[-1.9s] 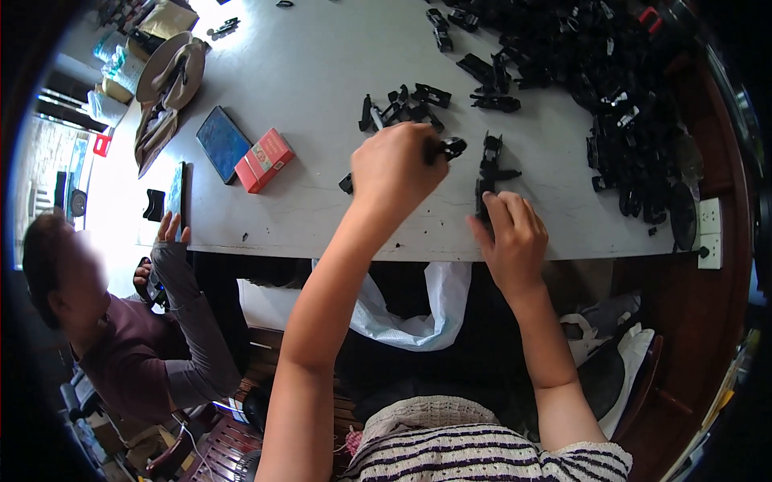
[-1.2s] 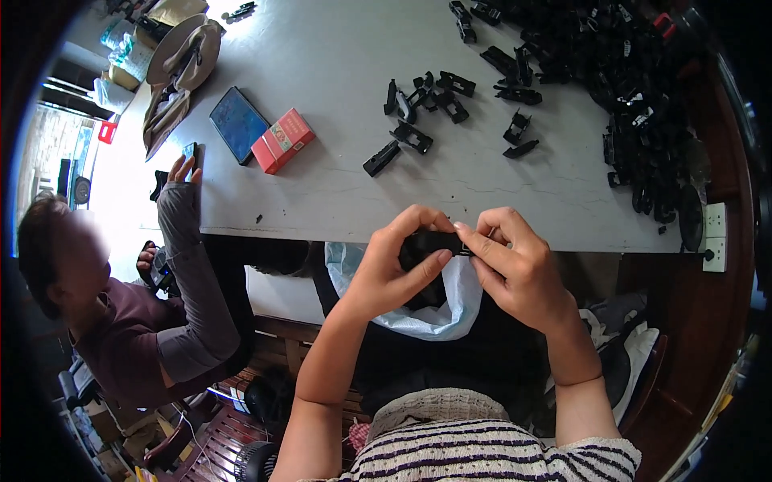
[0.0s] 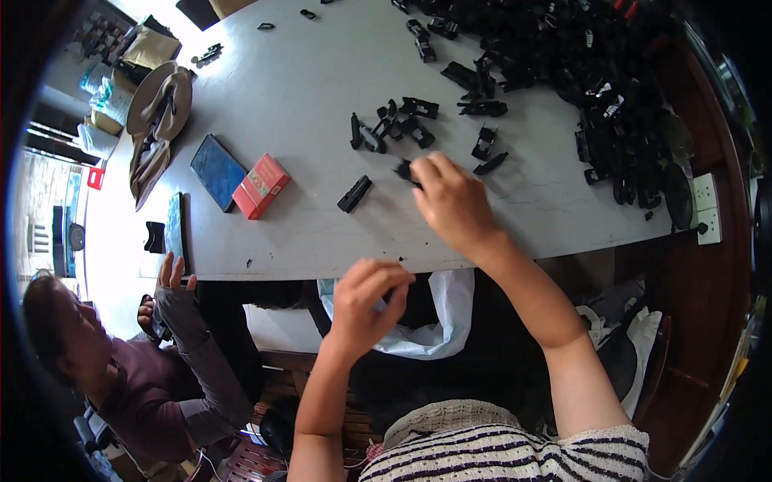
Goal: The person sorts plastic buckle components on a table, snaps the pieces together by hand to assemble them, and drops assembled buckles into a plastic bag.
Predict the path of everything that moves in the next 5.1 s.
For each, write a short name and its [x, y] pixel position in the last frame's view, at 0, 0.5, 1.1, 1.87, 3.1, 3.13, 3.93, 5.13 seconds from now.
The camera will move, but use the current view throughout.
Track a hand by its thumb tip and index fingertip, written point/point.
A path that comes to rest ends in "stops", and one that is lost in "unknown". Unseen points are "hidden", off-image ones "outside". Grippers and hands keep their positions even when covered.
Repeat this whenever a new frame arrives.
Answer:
black buckle frame: [409, 172] [536, 188] [462, 230] [410, 315] hidden hidden hidden hidden
black buckle lever: [490, 164] [464, 191] [428, 227] [395, 295] hidden hidden hidden hidden
black buckle lever: [482, 108] [474, 108] hidden hidden [376, 247] [375, 253] [379, 264] [373, 329]
black buckle frame: hidden hidden hidden hidden hidden hidden [428, 259] [376, 338]
black buckle lever: hidden hidden hidden hidden hidden hidden [445, 178] [388, 275]
left hand: [406, 285]/[413, 272] [457, 118]/[459, 105] [461, 235]/[443, 201] [416, 290]/[405, 275] [361, 254]/[356, 226] [361, 264]/[357, 236] [378, 267]/[376, 247] [394, 284]/[394, 264]
right hand: [423, 187]/[426, 172] [551, 185]/[536, 177] [476, 226]/[475, 219] [447, 124]/[434, 98] [445, 169]/[446, 159] [438, 167]/[441, 157] [443, 275]/[437, 246] [414, 193]/[428, 165]

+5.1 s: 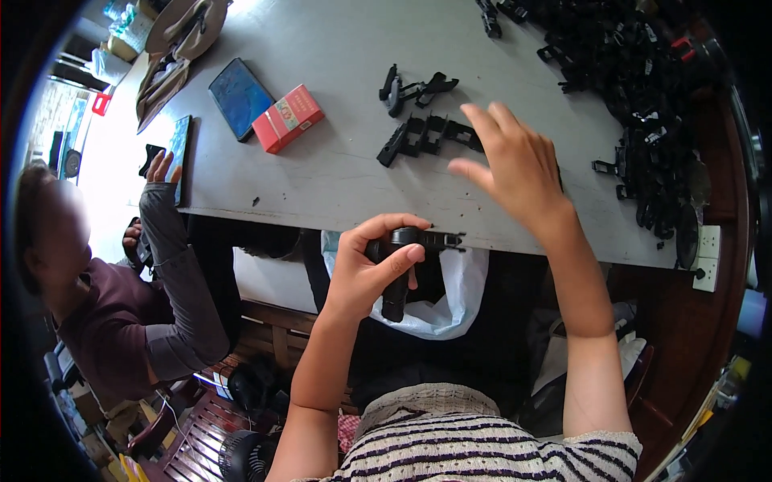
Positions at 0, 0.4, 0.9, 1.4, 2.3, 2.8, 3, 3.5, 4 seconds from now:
black buckle lever: [425, 239] [394, 242] [395, 262] hidden hidden hidden hidden hidden hidden
black buckle frame: [463, 135] [447, 240] [429, 259] hidden hidden hidden hidden hidden hidden
black buckle frame: [432, 135] [432, 135] [432, 135] [528, 201] [570, 211] [569, 221] [523, 218] [514, 233] [504, 231]
black buckle lever: hidden hidden hidden hidden hidden [489, 159] [473, 174] [488, 214] [491, 214]
black buckle lever: hidden hidden hidden hidden [534, 38] [501, 81] stops
black buckle lever: hidden hidden hidden hidden [559, 64] [533, 99] stops
bunch of black buckle parts: hidden hidden hidden hidden [539, 87] [503, 118] stops
left hand: [425, 250]/[426, 228] [415, 257]/[412, 220] [412, 273]/[407, 250] [488, 188]/[510, 173] [542, 101]/[550, 67] [481, 177]/[486, 150] [473, 189]/[472, 162] [477, 229]/[479, 201] [505, 215]/[501, 205]
right hand: [460, 160]/[482, 135] [440, 254]/[439, 220] [439, 221]/[445, 210] [530, 207]/[533, 176] [577, 222]/[590, 206] [578, 233]/[586, 217] [534, 233]/[547, 211] [525, 250]/[542, 227] [526, 244]/[537, 236]

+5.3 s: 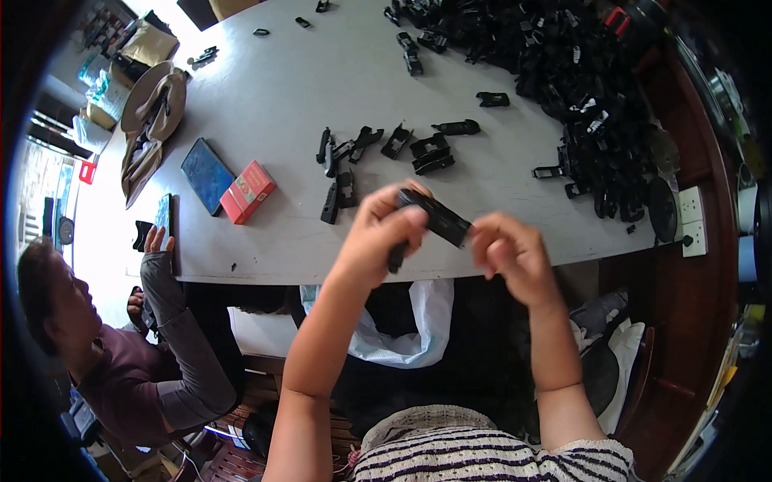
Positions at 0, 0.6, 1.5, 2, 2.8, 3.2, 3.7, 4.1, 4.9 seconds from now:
black buckle lever: [456, 127] [467, 103] [400, 287] hidden hidden hidden hidden hidden hidden
black buckle frame: [492, 99] [502, 107] [441, 295] hidden hidden hidden hidden hidden hidden
bunch of black buckle parts: [431, 153] [431, 153] [431, 153] [431, 153] [512, 158] [502, 154] hidden hidden hidden
heap of black buckle parts: hidden hidden hidden hidden [494, 26] [444, 43] [372, 103] [366, 131] [366, 135]
black buckle lever: hidden hidden hidden hidden hidden hidden hidden [327, 197] [399, 234]
left hand: [421, 213]/[423, 211] [462, 115]/[454, 104] [418, 295]/[408, 273] [377, 307]/[376, 282] [477, 190]/[482, 145] [482, 197]/[495, 148] [409, 212]/[397, 162] [346, 224]/[340, 205] [398, 252]/[392, 227]
right hand: [482, 242]/[476, 247] [501, 114]/[503, 102] [435, 307]/[446, 295] [319, 195]/[316, 160] [475, 23]/[496, 13] [431, 46]/[452, 37] [332, 140]/[346, 112] [369, 103]/[376, 97] [443, 122]/[426, 106]

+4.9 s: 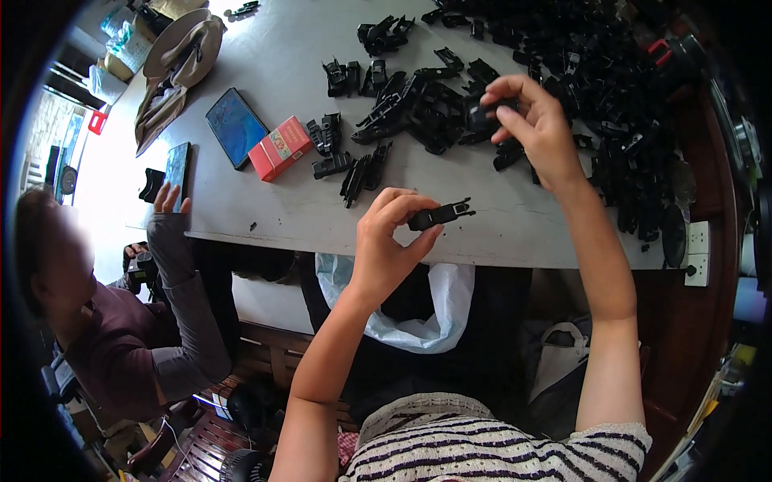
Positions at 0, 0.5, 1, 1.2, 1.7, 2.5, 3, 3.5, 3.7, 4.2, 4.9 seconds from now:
black buckle lever: [439, 214] [437, 215] [436, 255] [411, 272] [401, 273] hidden hidden hidden hidden hidden hidden
black buckle frame: [486, 117] [481, 191] [469, 217] [470, 223] [430, 264] hidden hidden hidden hidden hidden hidden
black buckle frame: hidden [476, 176] [489, 179] [489, 179] [489, 179] [485, 190] [444, 188] [420, 197] [433, 217] [409, 271] hidden
black buckle lever: [355, 180] [355, 180] [355, 180] [355, 180] [355, 180] [358, 169] [335, 149] [373, 207] [389, 227] [378, 272] hidden
black buckle frame: hidden hidden hidden hidden hidden hidden [357, 191] [357, 191] [357, 191] [357, 191] [375, 228]
left hand: [436, 232]/[434, 206] [438, 223]/[437, 206] [435, 271]/[444, 246] [410, 289]/[415, 263] [409, 285]/[405, 256] [356, 176]/[348, 161] [345, 153]/[341, 135] [389, 220]/[384, 187] [399, 243]/[397, 213] [392, 280]/[383, 256] [357, 171]/[349, 154]
right hand: [500, 111]/[486, 92] [492, 192]/[477, 181] [473, 228]/[472, 211] [491, 226]/[483, 203] [444, 279]/[431, 258] [485, 199]/[495, 179] [425, 200]/[438, 177] [406, 216]/[420, 185] [419, 232]/[436, 203] [413, 281]/[415, 270] [381, 240]/[384, 215]

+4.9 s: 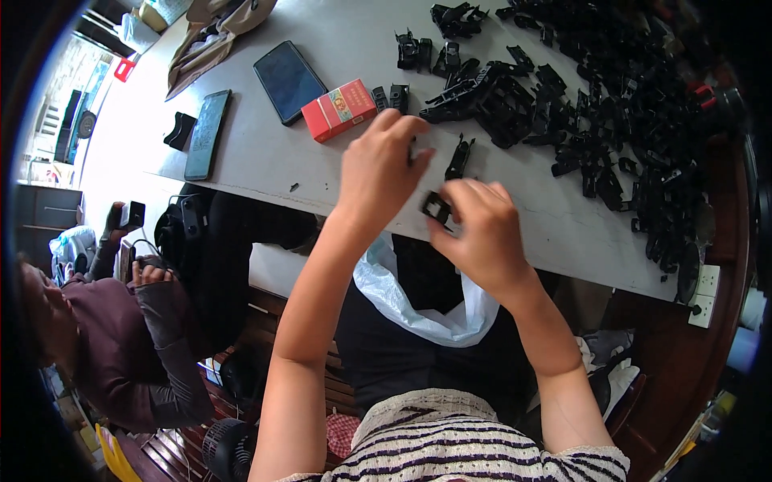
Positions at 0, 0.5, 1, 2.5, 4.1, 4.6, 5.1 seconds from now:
black buckle frame: [439, 210] [505, 199] [559, 213] [511, 227] hidden hidden hidden
black buckle frame: [394, 136] [394, 136] [394, 136] [394, 136] [394, 136] [413, 182] [436, 241]
black buckle lever: hidden hidden hidden [439, 131] [433, 149] [373, 228] [396, 235]
left hand: [421, 147]/[417, 128] [442, 190]/[458, 182] [401, 269]/[415, 265] [485, 217]/[472, 188] [407, 252]/[396, 223] [376, 241]/[374, 227] [403, 243]/[401, 232]
right hand: [435, 223]/[444, 198] [508, 215]/[519, 192] [558, 226]/[569, 212] [503, 239]/[521, 214] [451, 169]/[455, 169] [397, 147]/[409, 134] [440, 249]/[438, 225]

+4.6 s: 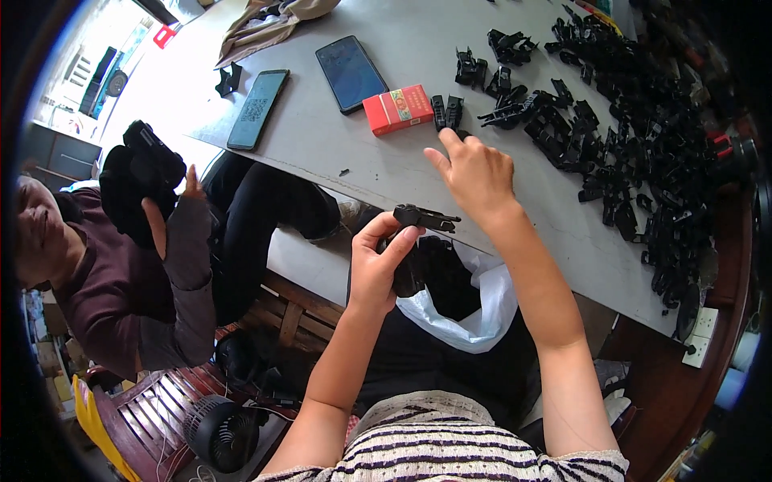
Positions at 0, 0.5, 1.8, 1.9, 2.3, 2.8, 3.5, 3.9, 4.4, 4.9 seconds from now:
heap of black buckle parts: [545, 123] [545, 123] [555, 136] stops
black buckle frame: [460, 185] [477, 239] hidden hidden hidden hidden hidden hidden hidden hidden
black buckle lever: [425, 218] [446, 227] hidden hidden hidden hidden hidden hidden hidden hidden
black buckle lever: hidden hidden hidden hidden [519, 189] [488, 232] [462, 232] [457, 233] [435, 265] hidden
black buckle frame: hidden hidden hidden [494, 181] [494, 181] [494, 181] [494, 181] [496, 224] [464, 269] hidden
black buckle frame: hidden hidden hidden hidden hidden [479, 189] [479, 189] [479, 189] [479, 189] [521, 220]
left hand: [417, 234]/[416, 222] [442, 239]/[441, 230] [452, 265]/[462, 258] [454, 256]/[466, 249] [473, 204]/[486, 194] [472, 243]/[473, 216] [451, 239]/[452, 216] [452, 241]/[456, 219] [434, 277]/[432, 250] [520, 165]/[492, 140]
right hand: [442, 155]/[454, 144] [475, 249]/[479, 226] [467, 180]/[464, 145] [487, 190]/[488, 152] [534, 200]/[535, 181] [503, 235]/[505, 218] [493, 207]/[508, 215] [504, 236]/[517, 220] [459, 283]/[477, 268] [510, 242]/[520, 223]

